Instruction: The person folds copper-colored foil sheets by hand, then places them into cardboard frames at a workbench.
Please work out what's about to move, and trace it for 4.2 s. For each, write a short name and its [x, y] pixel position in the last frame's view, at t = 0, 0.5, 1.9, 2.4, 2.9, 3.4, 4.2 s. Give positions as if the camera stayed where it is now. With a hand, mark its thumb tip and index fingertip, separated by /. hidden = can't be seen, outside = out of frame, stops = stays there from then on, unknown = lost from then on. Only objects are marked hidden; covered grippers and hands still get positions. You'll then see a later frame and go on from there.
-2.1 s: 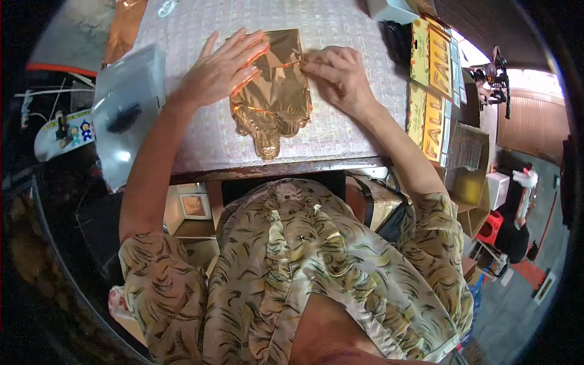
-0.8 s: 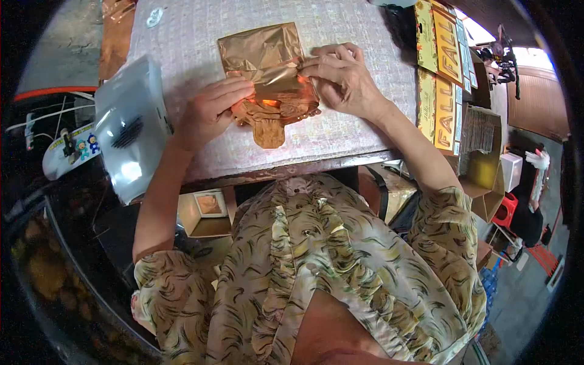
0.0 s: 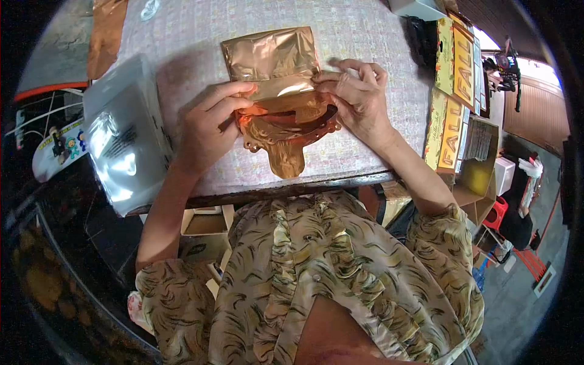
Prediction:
copper foil balloon sheet: [278, 93] [278, 75] [273, 69] [271, 69] [266, 68] [266, 69] [272, 68]
left hand: [238, 114]/[244, 103] [239, 111]/[244, 103] [245, 100]/[237, 100] [244, 97]/[230, 105] [245, 104]/[230, 107] [238, 101]/[228, 81] [251, 72]/[241, 39]
right hand: [327, 96]/[320, 89] [326, 93]/[324, 83] [316, 93]/[320, 86] [294, 126]/[304, 66] [285, 131]/[283, 76] stops

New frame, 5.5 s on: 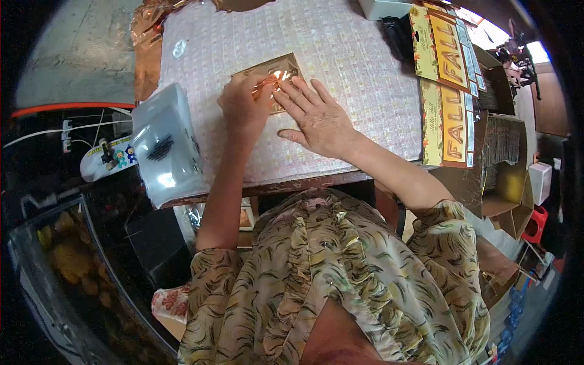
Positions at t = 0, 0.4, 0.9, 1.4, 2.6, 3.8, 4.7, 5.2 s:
copper foil balloon sheet: [273, 83] [269, 86] [266, 89] [266, 89] [261, 92] [261, 91] [271, 112] [328, 106]
left hand: [270, 87]/[265, 76] [258, 83]/[255, 76] [242, 85]/[237, 72] [257, 112]/[250, 84] [257, 114]/[248, 82] [252, 114]/[239, 80] [198, 100]/[232, 78] [308, 107]/[313, 103]

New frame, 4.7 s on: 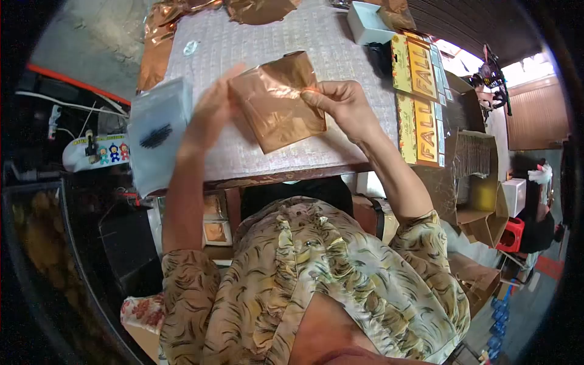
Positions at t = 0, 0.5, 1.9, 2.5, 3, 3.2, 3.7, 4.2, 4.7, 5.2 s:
copper foil balloon sheet: [279, 100] [324, 103] [384, 129] [347, 131] [341, 117] [369, 124] [454, 164] [452, 162] [395, 122] [334, 93]
FALL printed backing card: [417, 68] [417, 68] [417, 68] [417, 68] [417, 68] [417, 68] [419, 69] [422, 68] [287, 94] [273, 104]
left hand: [221, 79]/[247, 71] [307, 103]/[311, 101] [334, 119]/[365, 91] [330, 121]/[334, 113] [302, 81]/[327, 93] [367, 126]/[364, 121] [412, 97]/[414, 85] [415, 83]/[415, 85] [263, 56]/[262, 53] [185, 53]/[185, 51]
right hand: [303, 98]/[300, 102] [346, 100]/[339, 100] [388, 122]/[372, 111] [366, 128]/[350, 121] [369, 119]/[365, 117] [392, 132]/[389, 128] [464, 170]/[454, 165] [457, 170]/[452, 163] [403, 127]/[392, 123] [347, 97]/[344, 98]

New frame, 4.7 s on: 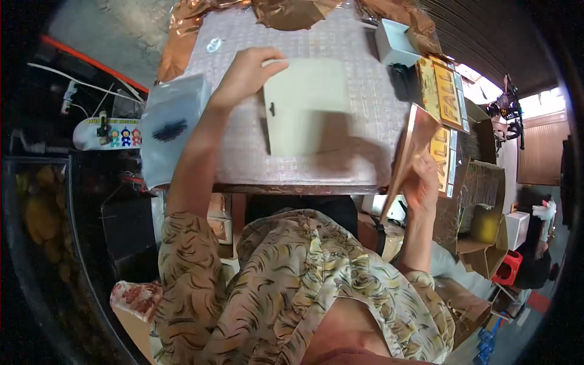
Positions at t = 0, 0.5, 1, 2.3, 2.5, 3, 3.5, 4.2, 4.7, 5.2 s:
copper foil balloon sheet: [411, 151] [352, 111] [370, 101] [290, 109] [291, 111] [290, 109] [291, 110] stops
FALL printed backing card: [308, 107] [293, 116] stops
left hand: [288, 66]/[287, 62] [209, 49]/[209, 48] [205, 44]/[204, 43] [305, 123]/[309, 92] [306, 123]/[309, 93] [282, 129]/[276, 88] [274, 140]/[273, 90] [307, 118]/[310, 85] unknown
right hand: [418, 158]/[408, 151] [367, 120]/[364, 120] [382, 116]/[374, 109] [310, 105]/[310, 111] [319, 109]/[328, 108] [309, 119]/[312, 89] stops

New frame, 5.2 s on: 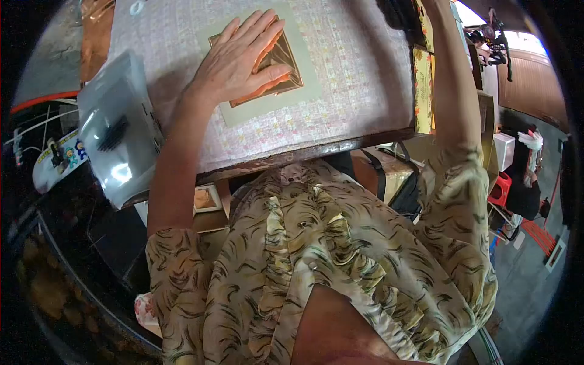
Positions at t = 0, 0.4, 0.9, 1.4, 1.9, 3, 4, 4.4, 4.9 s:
left hand: [284, 70]/[283, 20] [284, 72]/[283, 21] [286, 74]/[283, 22] [290, 81]/[282, 23] [288, 83]/[286, 24] [287, 86]/[277, 12] [248, 102]/[223, 25] [287, 94]/[274, 24] [290, 92]/[284, 35]
right hand: outside [320, 123]/[316, 110] [309, 119]/[309, 112] [299, 117]/[303, 110] [301, 112]/[309, 109] [292, 80]/[276, 41] [300, 85]/[274, 40] [301, 86]/[275, 39] [263, 15]/[262, 12]

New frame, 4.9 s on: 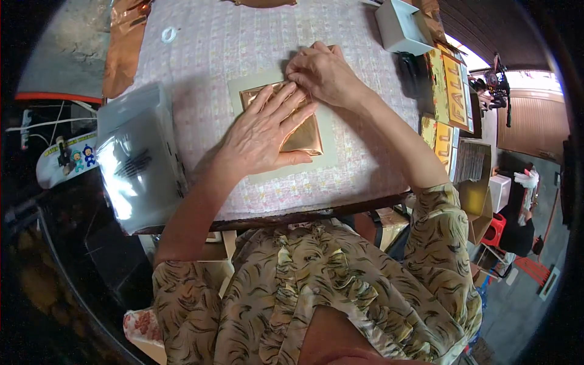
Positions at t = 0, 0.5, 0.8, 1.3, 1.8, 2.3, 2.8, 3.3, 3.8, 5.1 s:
copper foil balloon sheet: [281, 121] [281, 121] [281, 121] [281, 121] [281, 121] [281, 121] [283, 121] [375, 118] [407, 148] [403, 184]
FALL printed backing card: [281, 123] [281, 123] [281, 123] [281, 123] [281, 123] [285, 120] [287, 120] [355, 142] [378, 163] [392, 179]
left hand: [312, 160]/[313, 103] [312, 160]/[313, 105] [312, 157]/[313, 105] [307, 159]/[315, 103] [308, 158]/[307, 94] [308, 158]/[303, 91] [307, 143]/[286, 72] [337, 132]/[352, 132] [374, 161]/[368, 171] [413, 23]/[404, 19]
right hand: [295, 77]/[293, 73] [291, 80]/[291, 78] [289, 81]/[292, 81] [288, 78]/[292, 74] [339, 97]/[334, 99] [324, 94]/[327, 104] [317, 115]/[321, 118] [383, 139]/[367, 124] [396, 156]/[375, 126] [424, 191]/[420, 188]

